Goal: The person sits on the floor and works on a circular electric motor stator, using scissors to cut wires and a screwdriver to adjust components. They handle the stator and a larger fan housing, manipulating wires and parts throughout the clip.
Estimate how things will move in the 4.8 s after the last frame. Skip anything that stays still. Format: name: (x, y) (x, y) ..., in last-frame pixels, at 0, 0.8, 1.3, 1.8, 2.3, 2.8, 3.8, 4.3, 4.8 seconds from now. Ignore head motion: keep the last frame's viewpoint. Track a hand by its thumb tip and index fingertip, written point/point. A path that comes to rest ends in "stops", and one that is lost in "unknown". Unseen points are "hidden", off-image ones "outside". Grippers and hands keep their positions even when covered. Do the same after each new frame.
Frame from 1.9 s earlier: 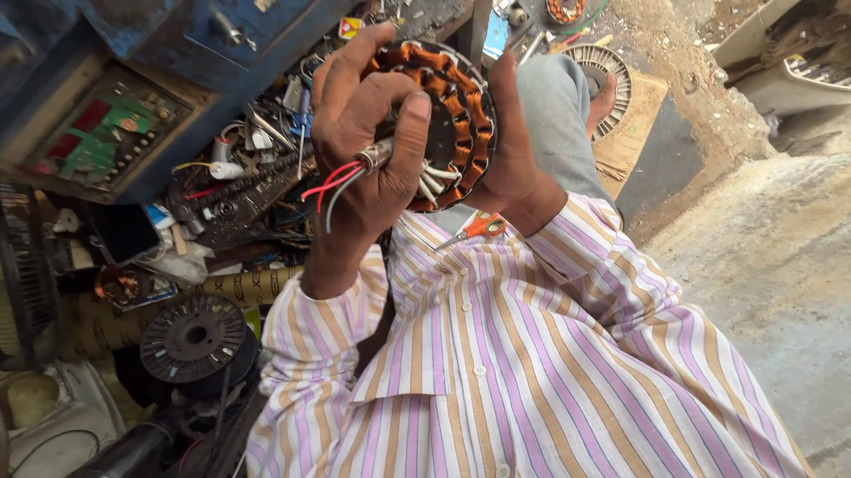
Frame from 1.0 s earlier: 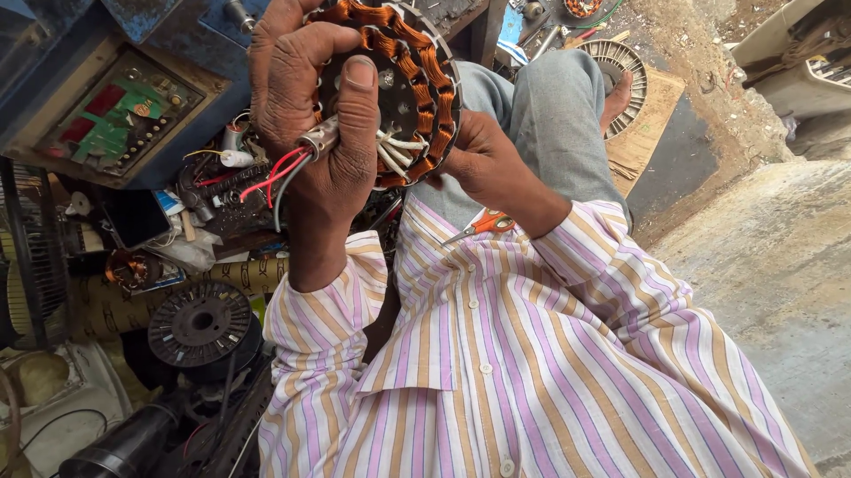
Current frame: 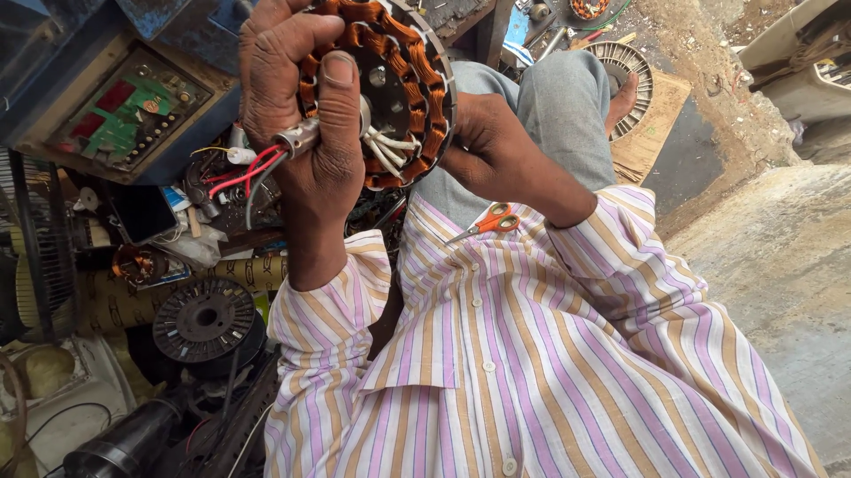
round motor stator with copper coils and lead wires: (372, 93) (479, 116) (512, 105) (495, 104) (498, 106) (499, 99) (496, 110) stops
left hand: (336, 62)/(332, 31) (429, 87)/(493, 75) (495, 79)/(528, 76) (509, 119)/(539, 116) (487, 151)/(481, 137) (499, 127)/(493, 127) (481, 134)/(478, 135) (483, 131)/(487, 97) (483, 127)/(480, 101)
right hand: (420, 151)/(403, 144) (484, 129)/(483, 122) (509, 104)/(507, 97) (500, 116)/(488, 114) (518, 134)/(511, 131) (522, 113)/(519, 113) (490, 138)/(487, 131) stops

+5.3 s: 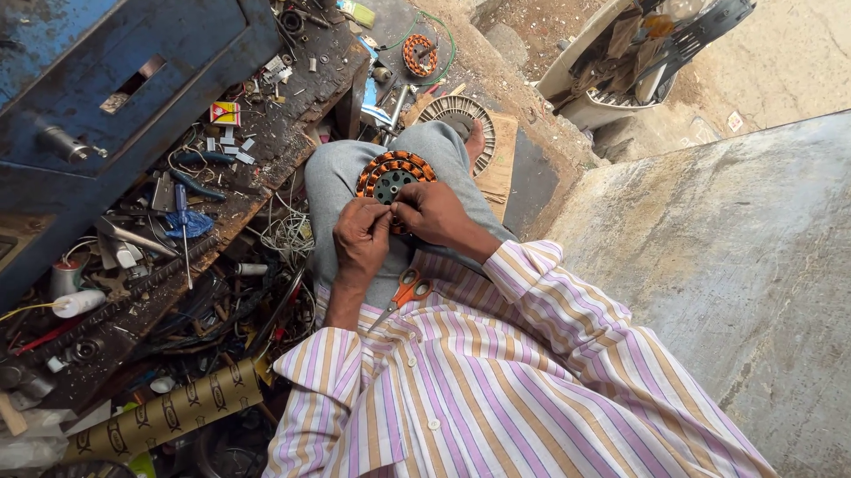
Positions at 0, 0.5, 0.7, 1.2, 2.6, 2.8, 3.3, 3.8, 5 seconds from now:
left hand: (391, 209)/(388, 203) (380, 197)/(375, 201) (379, 194)/(373, 198) (394, 234)/(395, 229) (391, 218)/(388, 213) (384, 210)/(384, 213) (393, 225)/(393, 224) (386, 223)/(385, 221) (394, 218)/(384, 199)
right hand: (393, 206)/(398, 206) (411, 231)/(400, 212) (407, 230)/(404, 219) (396, 224)/(392, 217) (403, 212)/(402, 206) (410, 231)/(403, 221) (411, 228)/(407, 222) (398, 229)/(393, 220) (405, 220)/(407, 215)

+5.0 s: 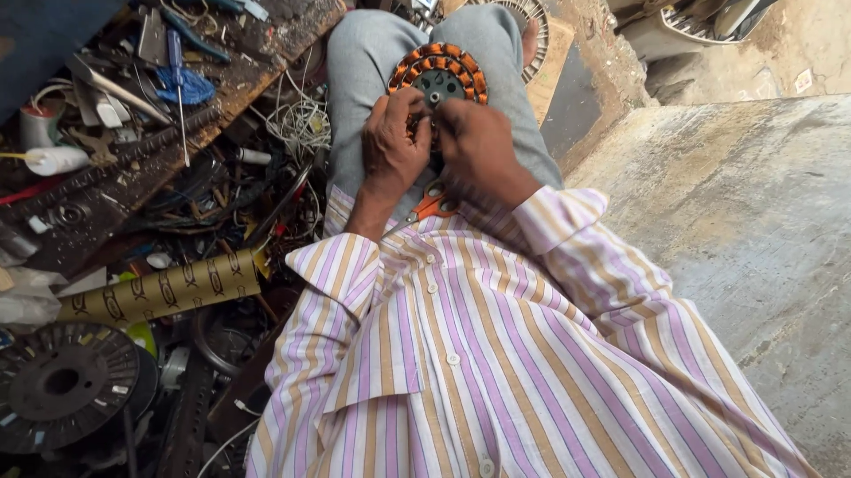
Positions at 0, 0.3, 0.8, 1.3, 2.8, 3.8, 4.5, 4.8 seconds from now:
round motor stator with copper coils and lead wires: (437, 93) (437, 93) (441, 92) (440, 95) (435, 86) (437, 90) (423, 111) (426, 148)
orange-handled scissors: (427, 208) (427, 208) (427, 208) (427, 208) hidden hidden (528, 226) (527, 230)
left hand: (426, 118)/(420, 91) (436, 131)/(419, 92) (409, 104)/(415, 90) (415, 107)/(426, 103) (415, 107)/(418, 107) (448, 162)/(457, 55) (431, 169)/(424, 44) (420, 208)/(383, 90)
right hand: (438, 122)/(441, 117) (441, 120)/(441, 114) (453, 148)/(459, 138) (447, 138)/(438, 119) (445, 143)/(445, 126) (492, 219)/(505, 212) (506, 213)/(502, 184) (458, 127)/(453, 101)

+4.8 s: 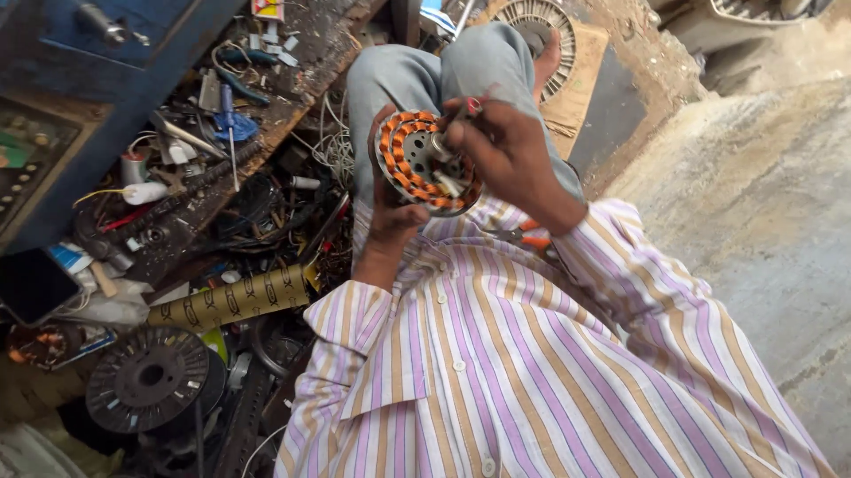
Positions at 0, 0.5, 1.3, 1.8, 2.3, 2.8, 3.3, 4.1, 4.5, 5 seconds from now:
round motor stator with copper coils and lead wires: (427, 162) (456, 152) (449, 149) stops
orange-handled scissors: (521, 236) (521, 236) (492, 194) (476, 169) (482, 162) (472, 156) (472, 155) (542, 90) (523, 146) (470, 175)
left hand: (418, 218)/(388, 113) (449, 166)/(445, 142) (445, 146)/(448, 134) (455, 142)/(451, 142) (454, 140)/(451, 143) (450, 140)/(447, 140) (462, 134)/(454, 138) (452, 148)/(449, 130) (439, 157)/(438, 143) (451, 144)/(440, 129)
right hand: (454, 141)/(451, 117) (458, 167)/(447, 143) (554, 237)/(533, 210) (491, 200)/(480, 148) (501, 185)/(486, 148) (496, 183)/(476, 142) (497, 174)/(475, 135) (557, 107)/(555, 71) (522, 184)/(521, 139) (489, 208)/(475, 158)

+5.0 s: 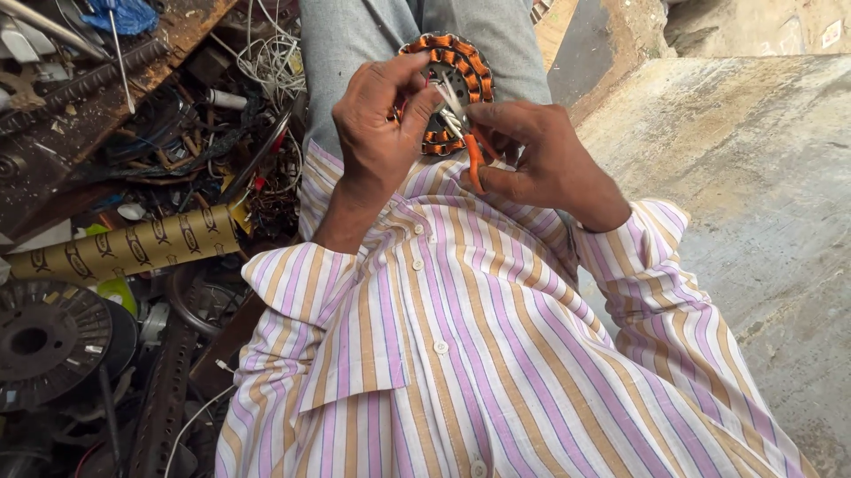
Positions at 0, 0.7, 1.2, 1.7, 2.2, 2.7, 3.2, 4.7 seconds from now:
round motor stator with copper coils and lead wires: (440, 93) (439, 95) (440, 95) (436, 95) (438, 95) (438, 96) (439, 98) (429, 111)
orange-handled scissors: (467, 135) (470, 129) (468, 132) (554, 52) (491, 138) (471, 127) (470, 126) (577, 144)
left hand: (441, 89)/(430, 68) (446, 95)/(439, 91) (443, 90)/(438, 91) (408, 98)/(399, 60) (437, 95)/(435, 84) (445, 90)/(438, 81) (447, 92)/(442, 89) (432, 108)/(417, 87)
right hand: (476, 173)/(466, 110) (479, 163)/(466, 106) (465, 168)/(455, 118) (552, 86)/(552, 31) (487, 171)/(486, 110) (475, 159)/(468, 102) (470, 159)/(464, 102) (573, 168)/(584, 160)

